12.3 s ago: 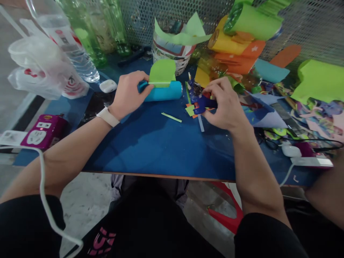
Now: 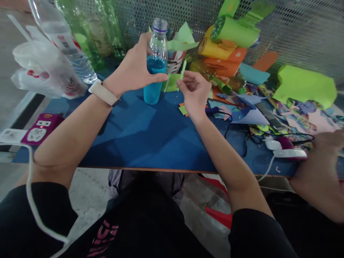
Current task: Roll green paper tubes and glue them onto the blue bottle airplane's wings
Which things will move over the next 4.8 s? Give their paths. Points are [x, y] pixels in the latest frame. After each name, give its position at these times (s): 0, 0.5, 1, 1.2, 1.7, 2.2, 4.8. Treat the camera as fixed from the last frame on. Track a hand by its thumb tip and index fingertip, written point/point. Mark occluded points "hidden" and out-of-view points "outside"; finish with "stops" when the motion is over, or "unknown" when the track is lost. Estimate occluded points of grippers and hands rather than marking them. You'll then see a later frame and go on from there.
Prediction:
thin green paper tube: [182, 74] [178, 82] [175, 91] [174, 93] [173, 94] [170, 85] [168, 82]
left hand: [165, 80]/[156, 38] [181, 78]/[182, 72] [172, 108]/[172, 111] [171, 107]/[171, 113] [172, 107]/[169, 114] [179, 100]/[174, 94] [194, 134]/[195, 138]
right hand: [176, 80]/[178, 76] [173, 88]/[174, 90] [168, 95]/[173, 97] [169, 95]/[174, 93] [169, 95]/[176, 88] [169, 78]/[176, 78] [159, 87]/[171, 84]

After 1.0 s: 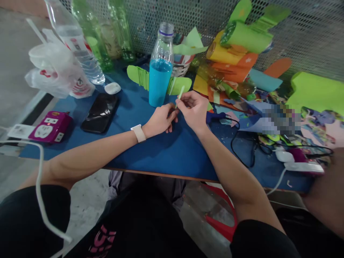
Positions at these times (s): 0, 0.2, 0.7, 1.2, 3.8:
thin green paper tube: [180, 95] [179, 97] [178, 98] [175, 89] [174, 85]
left hand: [177, 112]/[177, 115] [176, 111]/[176, 116] [177, 111]/[173, 118] [185, 104]/[179, 97] [198, 140]/[199, 144]
right hand: [174, 99]/[178, 101] [174, 99]/[180, 97] [174, 98]/[182, 92] [175, 82]/[182, 82] [164, 90]/[177, 87]

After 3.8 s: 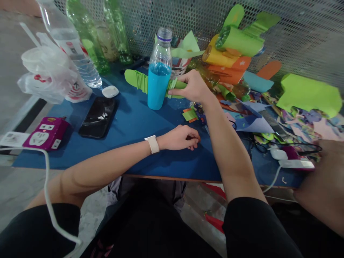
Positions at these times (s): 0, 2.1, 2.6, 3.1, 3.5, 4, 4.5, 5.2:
thin green paper tube: [173, 88] [174, 87] [174, 87] [171, 87] [171, 86] [179, 99] [176, 102] [162, 101]
blue bottle airplane with green wings: [159, 77] [159, 78] [159, 78] [158, 79] [156, 78] [167, 82] [167, 83] [146, 88]
left hand: [197, 141]/[199, 145] [199, 142]/[199, 144] [198, 142]/[199, 145] [196, 142]/[199, 146] [195, 139]/[199, 142] [178, 123]/[180, 116] [176, 122]/[178, 118] [178, 129]/[179, 125]

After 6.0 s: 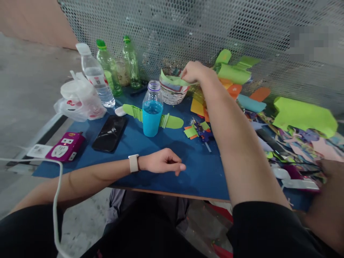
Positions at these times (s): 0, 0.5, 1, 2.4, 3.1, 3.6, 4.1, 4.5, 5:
red and yellow handled scissors: hidden [183, 72] hidden [184, 124] [186, 123] [187, 124] [187, 125] [196, 120] [203, 122]
pale green paper sheet: [175, 80] [183, 79] stops
left hand: [190, 171]/[175, 177] [190, 175]/[175, 177] [181, 154]/[174, 157] [183, 150]/[182, 153] [184, 150]/[182, 153] [182, 147]/[181, 151] [183, 147]/[181, 152] [183, 148]/[181, 152] [186, 179]/[177, 181]
right hand: [182, 80]/[183, 79] [186, 74]/[188, 72] unknown

